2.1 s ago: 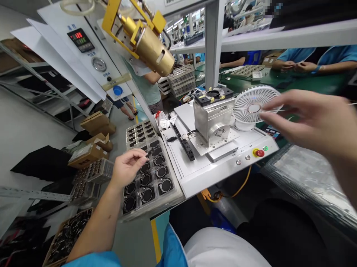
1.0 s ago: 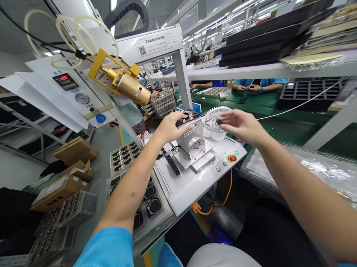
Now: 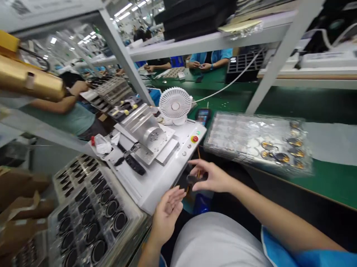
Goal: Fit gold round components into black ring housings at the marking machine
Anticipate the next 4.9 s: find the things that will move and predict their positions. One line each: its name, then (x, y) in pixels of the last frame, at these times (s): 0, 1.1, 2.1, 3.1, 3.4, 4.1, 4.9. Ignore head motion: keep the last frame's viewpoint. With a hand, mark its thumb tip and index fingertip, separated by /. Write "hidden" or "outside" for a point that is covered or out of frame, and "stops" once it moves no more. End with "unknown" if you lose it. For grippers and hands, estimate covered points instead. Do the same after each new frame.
black ring housing: (192, 179) (196, 203) (178, 212) (186, 203) (189, 205) (180, 203) (181, 204)
gold and black round component: hidden (241, 151) (184, 188) (180, 177) (184, 181) (186, 187) (182, 204)
left hand: (182, 205)/(179, 188) (198, 211)/(197, 191) (175, 225)/(182, 191) (203, 218)/(183, 183) (201, 223)/(185, 188) (188, 215)/(180, 194) (186, 219)/(176, 196)
right hand: (194, 188)/(189, 162) (241, 152)/(240, 155) (188, 188)/(187, 195) (177, 185)/(177, 177) (181, 181)/(183, 181) (182, 191)/(189, 189) (181, 206)/(186, 195)

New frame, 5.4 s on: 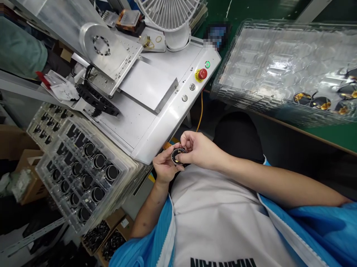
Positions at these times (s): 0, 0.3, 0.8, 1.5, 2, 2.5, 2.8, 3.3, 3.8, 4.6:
black ring housing: (178, 156) (178, 156) (176, 157) (178, 154) (169, 148) (170, 153) (170, 150) (171, 152) (178, 152) (351, 111)
gold and black round component: (179, 156) (179, 156) (177, 157) (178, 154) (169, 148) (170, 153) (170, 150) (171, 152) (178, 152) (351, 111)
left hand: (184, 169)/(171, 148) (183, 169)/(170, 148) (182, 170)/(166, 151) (183, 166)/(168, 149) (175, 156)/(162, 143) (180, 159)/(159, 140) (181, 156)/(154, 138) (181, 157)/(157, 140) (187, 160)/(164, 140) (187, 164)/(187, 158)
right hand: (177, 159)/(183, 146) (175, 158)/(183, 145) (174, 159)/(182, 145) (170, 160)/(184, 151) (160, 154)/(175, 148) (166, 76)/(179, 81) (167, 151)/(182, 147) (172, 155)/(181, 154) (176, 152)/(186, 148) (350, 111)/(345, 110)

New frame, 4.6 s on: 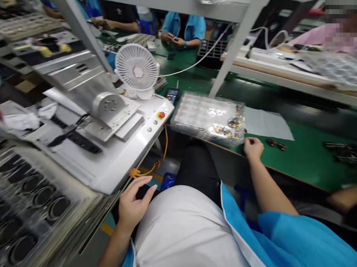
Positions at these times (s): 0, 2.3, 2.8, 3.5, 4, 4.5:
black ring housing: (50, 47) (50, 47) (50, 47) (50, 47) (47, 49) (55, 22)
left hand: (152, 187)/(152, 180) (116, 211)/(121, 202) (37, 221)/(39, 214) outside outside (30, 50)/(40, 60)

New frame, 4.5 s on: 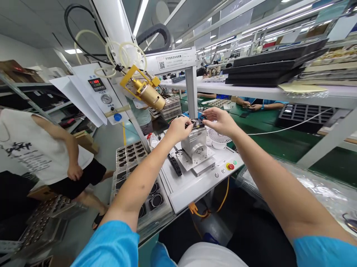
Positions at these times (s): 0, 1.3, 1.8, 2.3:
black ring housing: (203, 117) hidden hidden (232, 230)

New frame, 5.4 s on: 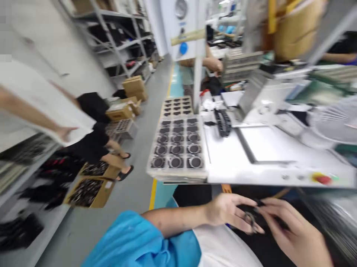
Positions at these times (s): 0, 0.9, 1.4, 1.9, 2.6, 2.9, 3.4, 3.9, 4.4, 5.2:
black ring housing: (249, 220) (249, 214) (258, 232) (255, 213) (259, 216) (259, 216) (255, 215) (256, 214) (248, 202) (256, 201)
gold and black round component: (260, 205) (266, 189) (281, 204) (282, 213) (260, 216) (259, 216) (255, 215) (256, 214) (248, 202) (256, 201)
left hand: (249, 233)/(257, 205) (254, 233)/(260, 196) (255, 249)/(268, 213) (255, 227)/(260, 203) (252, 229)/(252, 199) (253, 228)/(251, 199) (248, 228)/(246, 197) (251, 228)/(251, 201) (250, 213)/(253, 190) (254, 212)/(259, 182)
right hand: (260, 212)/(256, 211) (268, 191)/(257, 193) (278, 204)/(271, 203) (285, 211)/(276, 214) (261, 219)/(274, 216) (263, 218)/(273, 214) (258, 215)/(269, 211) (257, 211)/(261, 221) (294, 150)/(307, 162) (258, 200)/(262, 211)

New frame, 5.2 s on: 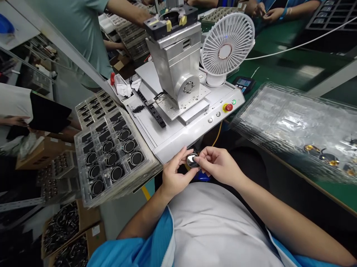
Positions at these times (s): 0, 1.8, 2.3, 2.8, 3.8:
black ring housing: (170, 16) (170, 16) (170, 16) (204, 60) (246, 114)
black ring housing: (109, 147) (105, 165) (72, 165) (57, 145) (161, 8)
left hand: (197, 169)/(186, 145) (110, 156)/(115, 153) (91, 164)/(96, 163) (88, 155)/(88, 160) (175, 50)/(170, 30)

